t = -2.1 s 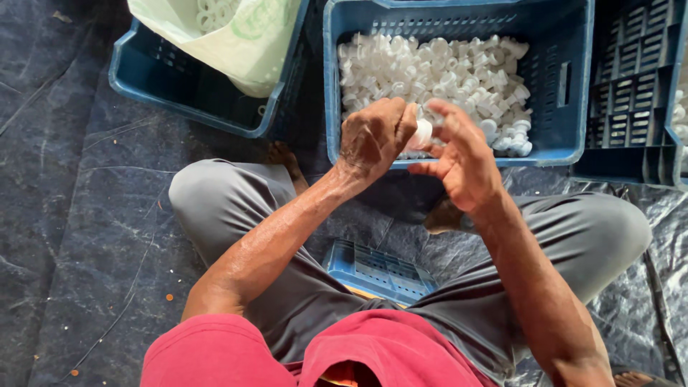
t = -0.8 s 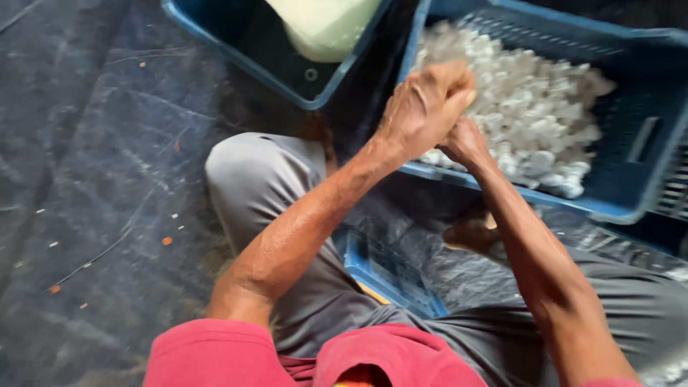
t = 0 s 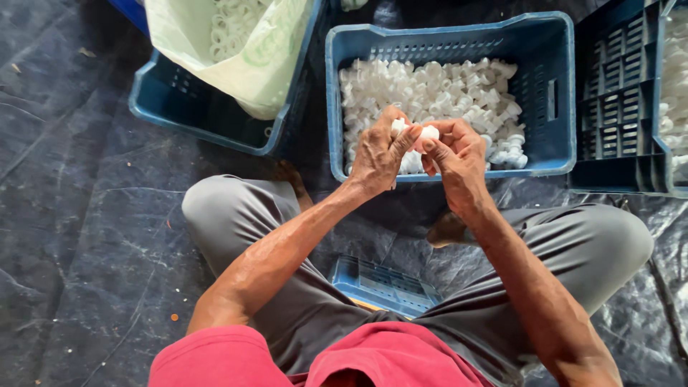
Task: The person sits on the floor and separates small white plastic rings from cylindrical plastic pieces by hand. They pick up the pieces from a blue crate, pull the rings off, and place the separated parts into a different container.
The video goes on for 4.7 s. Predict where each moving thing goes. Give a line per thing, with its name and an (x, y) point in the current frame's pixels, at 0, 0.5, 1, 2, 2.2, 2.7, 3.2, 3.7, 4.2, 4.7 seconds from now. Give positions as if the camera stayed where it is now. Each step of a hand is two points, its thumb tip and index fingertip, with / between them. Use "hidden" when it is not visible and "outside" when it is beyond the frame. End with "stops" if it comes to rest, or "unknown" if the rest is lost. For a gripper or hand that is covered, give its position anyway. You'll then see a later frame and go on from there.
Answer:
handful of white plastic pieces: (415, 133) (404, 130) (402, 131) (412, 135) (409, 132) (395, 143) (532, 105) hidden hidden hidden
bunch of white plastic rings: hidden (444, 155) (442, 154) (446, 170) (452, 172) (440, 161) (558, 143) (681, 164) (634, 163) (539, 144)
left hand: (416, 129)/(405, 130) (403, 119)/(403, 132) (405, 122)/(395, 127) (415, 126)/(401, 128) (411, 128)/(400, 132) (392, 137)/(395, 133) (543, 105)/(527, 120) (468, 89)/(456, 99) (429, 131)/(426, 120) (416, 105)/(407, 98)
right hand: (425, 138)/(425, 131) (419, 143)/(433, 118) (417, 143)/(424, 116) (433, 129)/(418, 136) (437, 131)/(424, 128) (428, 142)/(419, 134) (572, 113)/(548, 115) outside/(677, 121) (650, 132)/(630, 144) (541, 100)/(531, 106)

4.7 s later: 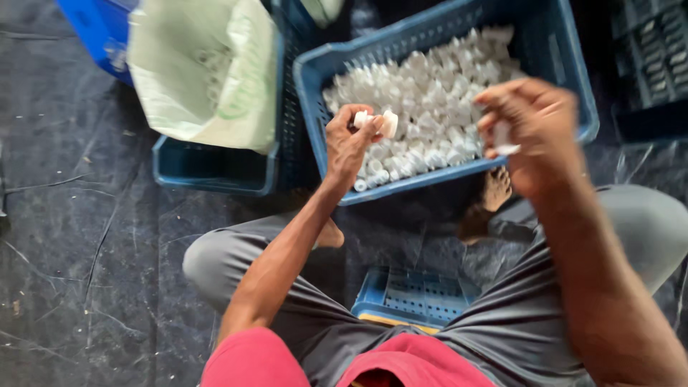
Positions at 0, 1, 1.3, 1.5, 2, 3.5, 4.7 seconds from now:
bunch of white plastic rings: (503, 140) (411, 165) (418, 169) (411, 168) (420, 170) outside (516, 125)
handful of white plastic pieces: (377, 123) (375, 137) (372, 138) (384, 144) (381, 141) hidden hidden
left hand: (382, 118)/(374, 111) (358, 127)/(362, 137) (359, 125)/(363, 138) (369, 129)/(366, 142) (369, 130)/(363, 142) unknown
right hand: (491, 91)/(484, 100) (386, 129)/(386, 117) (391, 148)/(391, 112) (382, 127)/(381, 131) (391, 136)/(385, 123) outside/(660, 28) (508, 73)/(495, 83)

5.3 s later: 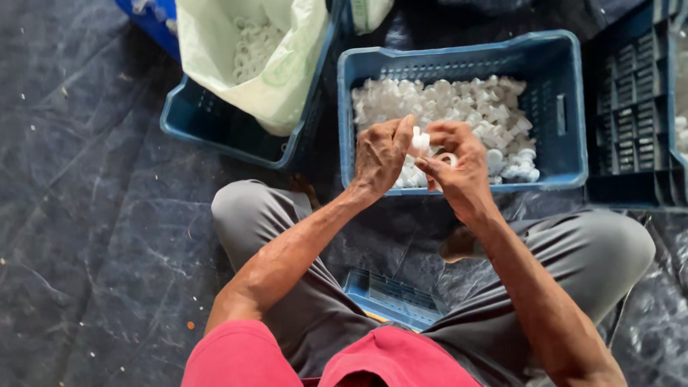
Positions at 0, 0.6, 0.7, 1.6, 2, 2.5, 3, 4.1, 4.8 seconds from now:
bunch of white plastic rings: (446, 161) (437, 178) (434, 181) (440, 177) (432, 167) (446, 176) (484, 151) (660, 171) (594, 159)
handful of white plastic pieces: (419, 142) (412, 149) (414, 153) (405, 147) (410, 154) (423, 148) (393, 133) hidden hidden
left hand: (410, 120)/(411, 135) (405, 128)/(394, 142) (409, 131)/(397, 143) (398, 126)/(393, 143) (404, 127)/(396, 148) (418, 157)/(425, 135) (383, 133)/(380, 152) (440, 153)/(442, 147) (430, 162)/(429, 153)
right hand: (421, 157)/(428, 134) (426, 145)/(417, 141) (422, 144)/(413, 148) (429, 148)/(421, 143) (405, 172)/(413, 144) (426, 158)/(425, 140) (488, 134)/(465, 118) (666, 152)/(657, 155) (603, 128)/(597, 126)

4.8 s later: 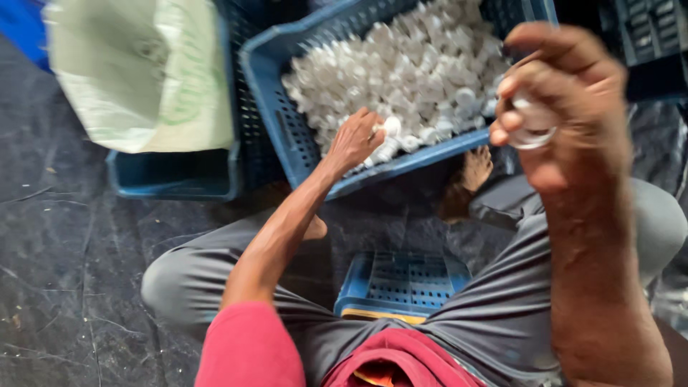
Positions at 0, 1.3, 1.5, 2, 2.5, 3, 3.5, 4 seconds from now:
bunch of white plastic rings: (530, 120) (336, 186) (333, 180) (337, 185) (344, 181) (336, 188) (339, 193) (341, 192)
white cylindrical plastic piece: (388, 128) (316, 159) (309, 156) (306, 164) (308, 160) (305, 161) (316, 169) (316, 170)
left hand: (385, 132)/(382, 121) (294, 141)/(303, 158) (297, 130)/(313, 150) (283, 147)/(286, 160) (287, 144)/(286, 162) (289, 146)/(284, 164) (299, 156)/(288, 171) (297, 154)/(292, 168)
right hand: (530, 75)/(526, 72) (312, 157)/(315, 155) (303, 178)/(310, 147) (314, 170)/(309, 154) (323, 167)/(317, 146) (318, 170)/(311, 154) (321, 152)/(311, 160) (317, 163)/(314, 160)

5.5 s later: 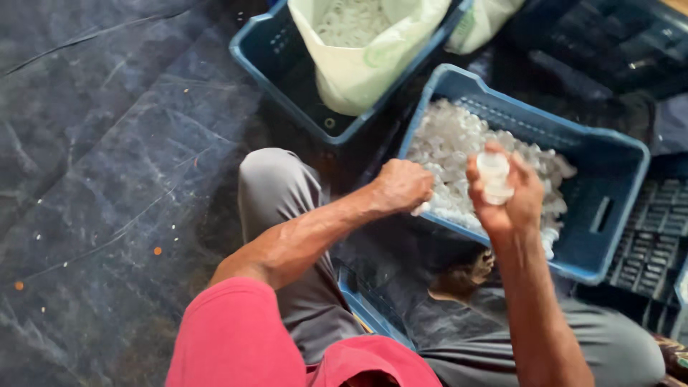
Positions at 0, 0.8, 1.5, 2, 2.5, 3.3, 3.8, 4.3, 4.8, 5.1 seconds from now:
white cylindrical plastic piece: (420, 206) (469, 202) (549, 261) (647, 363) hidden hidden hidden hidden hidden hidden
handful of white plastic pieces: hidden hidden hidden hidden hidden hidden (497, 180) (563, 222) (511, 230) (517, 229)
left hand: (429, 190)/(418, 189) (456, 193)/(472, 182) (483, 179)/(479, 164) (487, 180)/(482, 166) (489, 147)/(484, 143) (444, 84)/(448, 87) (469, 137)/(466, 140) (505, 220)/(516, 204) (520, 226)/(515, 206) (519, 220)/(510, 206)
right hand: (521, 144)/(490, 139) (462, 202)/(459, 193) (560, 267)/(555, 266) (656, 360)/(653, 353) (559, 263)/(566, 268) (449, 146)/(459, 118) (484, 183)/(494, 166) (547, 232)/(545, 214) (501, 236)/(515, 211) (542, 226)/(510, 222)

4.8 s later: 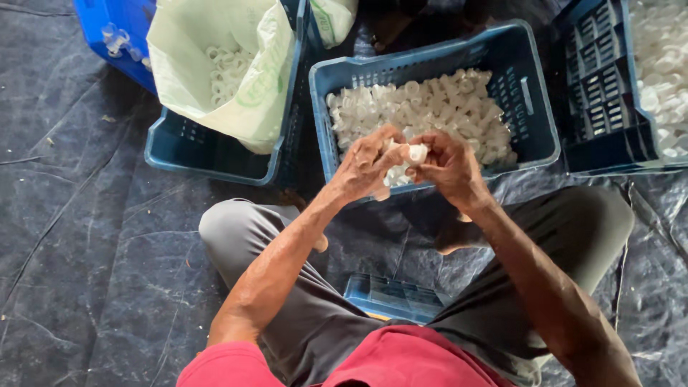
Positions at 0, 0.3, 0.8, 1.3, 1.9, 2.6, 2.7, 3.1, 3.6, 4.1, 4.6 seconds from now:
pale green plastic bag of rings: (222, 70) (222, 70) (222, 70) (222, 70) (222, 70) (222, 70) (222, 70) (222, 70) (222, 70) (222, 70) (163, 33)
handful of white plastic pieces: (411, 156) (402, 154) (396, 150) (403, 159) (400, 158) (275, 93) (246, 85) (304, 132) (193, 81) hidden hidden
single white plastic ring: hidden hidden hidden hidden hidden (445, 151) (444, 150) (438, 167) (439, 172) hidden hidden
left hand: (405, 150)/(400, 137) (396, 147)/(387, 140) (390, 140)/(381, 141) (400, 150)/(389, 148) (397, 150)/(386, 149) (261, 69)/(275, 79) (219, 58)/(234, 61) (279, 87)/(292, 92) (185, 51)/(190, 48) (203, 62)/(204, 52) (276, 123)/(267, 127)
right hand: (410, 165)/(411, 139) (425, 138)/(407, 150) (417, 138)/(404, 137) (413, 135)/(397, 142) (428, 133)/(404, 145) (443, 125)/(433, 138) (443, 128)/(434, 140) (428, 141)/(418, 141) (426, 156)/(419, 155) (432, 184)/(431, 179) (432, 192)/(430, 183)

